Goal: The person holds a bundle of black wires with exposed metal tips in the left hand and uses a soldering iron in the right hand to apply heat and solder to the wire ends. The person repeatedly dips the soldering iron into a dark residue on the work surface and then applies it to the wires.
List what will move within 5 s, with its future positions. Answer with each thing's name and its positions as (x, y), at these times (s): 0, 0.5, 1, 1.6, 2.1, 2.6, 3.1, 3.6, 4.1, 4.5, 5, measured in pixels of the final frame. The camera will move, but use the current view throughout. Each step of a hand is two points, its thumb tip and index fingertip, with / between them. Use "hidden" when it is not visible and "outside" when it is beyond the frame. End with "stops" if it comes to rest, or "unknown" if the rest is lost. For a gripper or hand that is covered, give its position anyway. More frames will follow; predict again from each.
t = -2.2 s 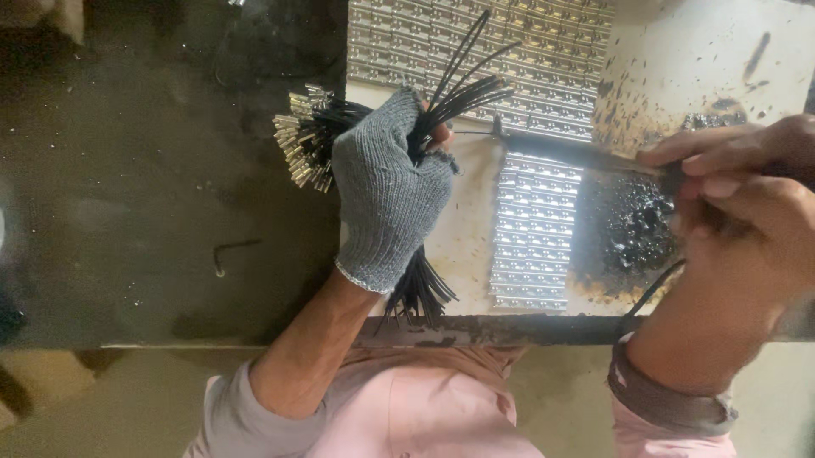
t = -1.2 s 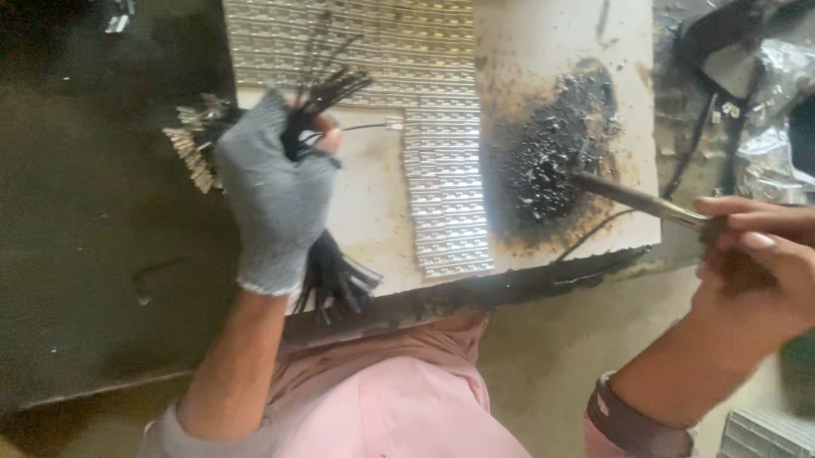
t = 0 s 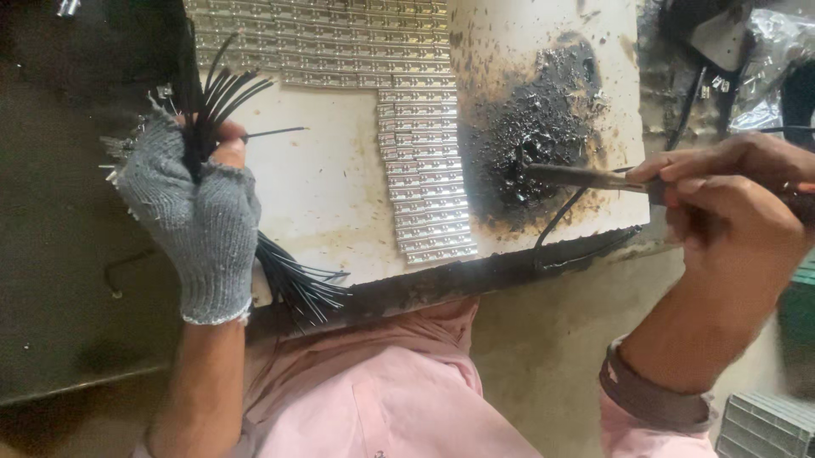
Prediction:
bundle of black wires: (206, 163) (211, 165) (162, 151) (187, 102) (198, 103) (187, 99) (68, 131) (31, 134) (57, 79) (85, 75) (92, 82)
soldering iron: (656, 188) (662, 182) (643, 168) (429, 26) (409, 30) (523, 49) (654, 229) (652, 229) (499, 75) outside outside
left hand: (232, 137)/(244, 140) (233, 141)/(250, 141) (175, 107)/(180, 108) (220, 66)/(210, 67) (222, 73)/(224, 62) (215, 78)/(214, 67) (106, 98)/(114, 98) (51, 70)/(31, 51) (112, 18)/(95, 23) (135, 30)/(135, 40) (143, 37)/(139, 36)
right hand: (706, 174)/(695, 199) (690, 163)/(697, 185) (658, 181)/(667, 190) outside/(459, 5) outside/(449, 24) (586, 49)/(569, 69) (711, 236)/(688, 258) (699, 230)/(689, 247) (563, 68)/(553, 100) outside outside

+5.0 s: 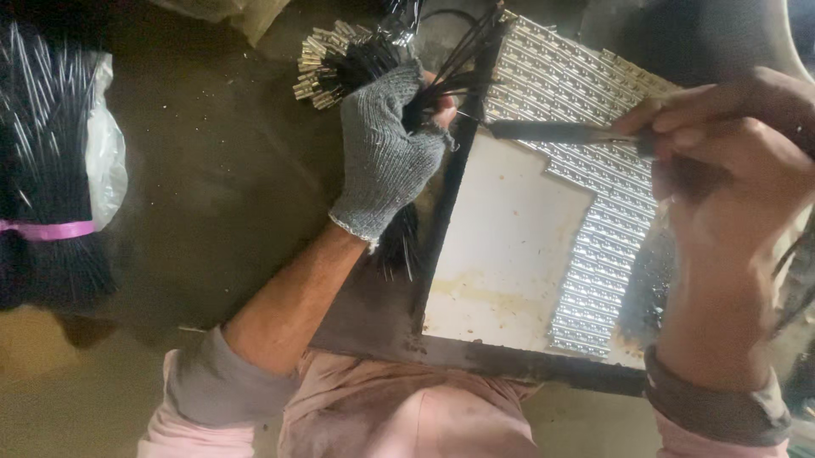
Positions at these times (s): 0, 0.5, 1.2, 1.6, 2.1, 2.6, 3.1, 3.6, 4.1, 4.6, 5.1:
bundle of black wires: (392, 117) (392, 120) (357, 129) (354, 137) (386, 142) (404, 121) (407, 124) (410, 125) (352, 116) (367, 129) (363, 132)
soldering iron: (644, 140) outside (785, 396) (791, 387) (778, 372) (704, 199) (662, 157) (675, 171) (785, 390) (772, 401) (763, 393)
left hand: (451, 103)/(449, 101) (442, 106)/(439, 106) (406, 78)/(411, 64) (409, 90)/(413, 80) (434, 108)/(436, 110) (472, 109)/(463, 113) (471, 109)/(468, 108) (471, 113)/(466, 111) (392, 86)/(400, 74) (412, 93)/(410, 90) (413, 95)/(413, 97)
right hand: (705, 114)/(675, 144) outside outside/(813, 426) outside outside/(801, 406) (760, 218)/(740, 247) (734, 132)/(704, 178) (751, 189)/(721, 193) outside outside/(799, 427) outside/(789, 423)

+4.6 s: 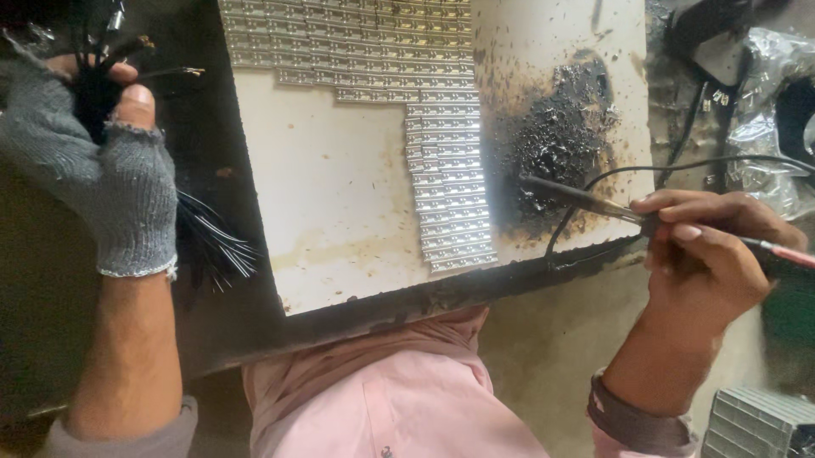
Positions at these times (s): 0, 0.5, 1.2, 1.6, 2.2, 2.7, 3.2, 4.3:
bundle of black wires: (104, 123) (106, 128) (121, 108) (118, 81) (141, 83) (134, 78) (135, 83) (90, 114)
soldering iron: (649, 224) (649, 221) (649, 187) (439, 33) outside outside (336, 1) (630, 210)
left hand: (136, 64)/(130, 62) (140, 67)/(147, 68) (160, 53)/(149, 53) (172, 26)/(148, 39) (191, 43)/(175, 43) (182, 37)/(160, 36) (178, 33)/(156, 33) (105, 16)/(108, 25)
right hand: (693, 214)/(680, 238) (699, 216)/(679, 238) (681, 190)/(669, 200) outside/(486, 37) outside outside outside (662, 195)/(660, 217)

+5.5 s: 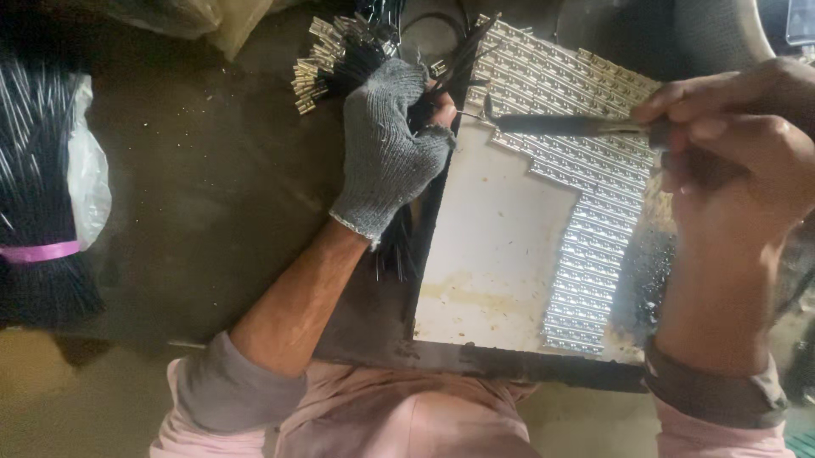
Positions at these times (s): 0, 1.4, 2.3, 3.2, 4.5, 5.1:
bundle of black wires: (395, 117) (380, 123) (392, 143) (412, 122) (348, 125) (406, 142)
soldering iron: (658, 131) outside (771, 355) (656, 140) (772, 381) (744, 322)
left hand: (451, 99)/(439, 100) (425, 65)/(430, 73) (436, 118)/(439, 115) (467, 106)/(464, 96) (377, 82)/(391, 63) (462, 125)/(461, 125)
right hand: (733, 105)/(703, 141) outside outside/(803, 392) (722, 133)/(686, 146) outside/(800, 401) (770, 350)/(756, 348)

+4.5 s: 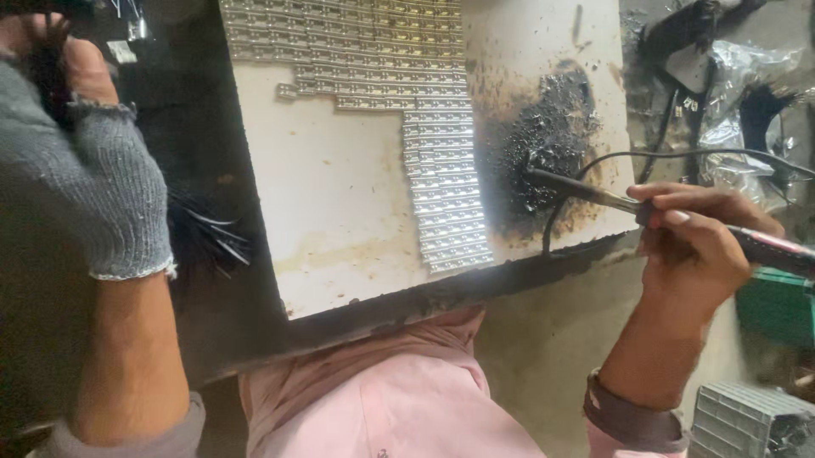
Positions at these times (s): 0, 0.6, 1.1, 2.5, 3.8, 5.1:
bundle of black wires: (74, 114) (171, 113) (196, 102) (97, 120) (216, 97) (75, 118)
soldering iron: (646, 212) (608, 169) (441, 49) (656, 203) (452, 49) (622, 215)
left hand: (77, 54)/(84, 27) (226, 74)/(223, 73) (244, 57)/(238, 52) (124, 26)/(148, 20) (267, 91)/(261, 69) (80, 66)/(112, 54)
right hand: (690, 217)/(672, 219) (636, 185)/(625, 188) (488, 30)/(475, 55) (702, 208)/(689, 222) (497, 8)/(492, 54) (655, 207)/(649, 226)

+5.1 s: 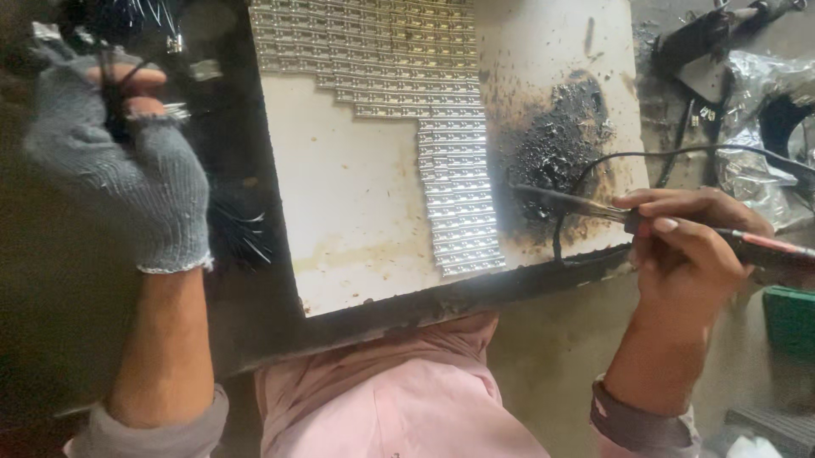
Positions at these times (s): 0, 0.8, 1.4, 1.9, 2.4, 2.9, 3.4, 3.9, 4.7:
bundle of black wires: (121, 127) (208, 101) (235, 104) (231, 103) (240, 109) (226, 102) (107, 134) (150, 134) (225, 115)
soldering iron: (634, 220) (537, 116) (457, 49) (465, 45) (450, 46) (580, 60) (655, 208) (645, 207) (520, 95)
left hand: (128, 81)/(156, 70) (274, 72)/(267, 70) (297, 77)/(292, 84) (301, 75)/(289, 90) (302, 80)/(296, 93) (296, 81)/(285, 76) (155, 72)/(172, 86) (183, 88)/(186, 93) (282, 87)/(277, 84)
right hand: (668, 212)/(662, 231) (580, 101)/(571, 123) (495, 14)/(492, 47) (512, 14)/(501, 44) (484, 6)/(486, 50) (631, 45)/(607, 53) (680, 210)/(679, 217) (690, 203)/(668, 210) (573, 82)/(567, 107)

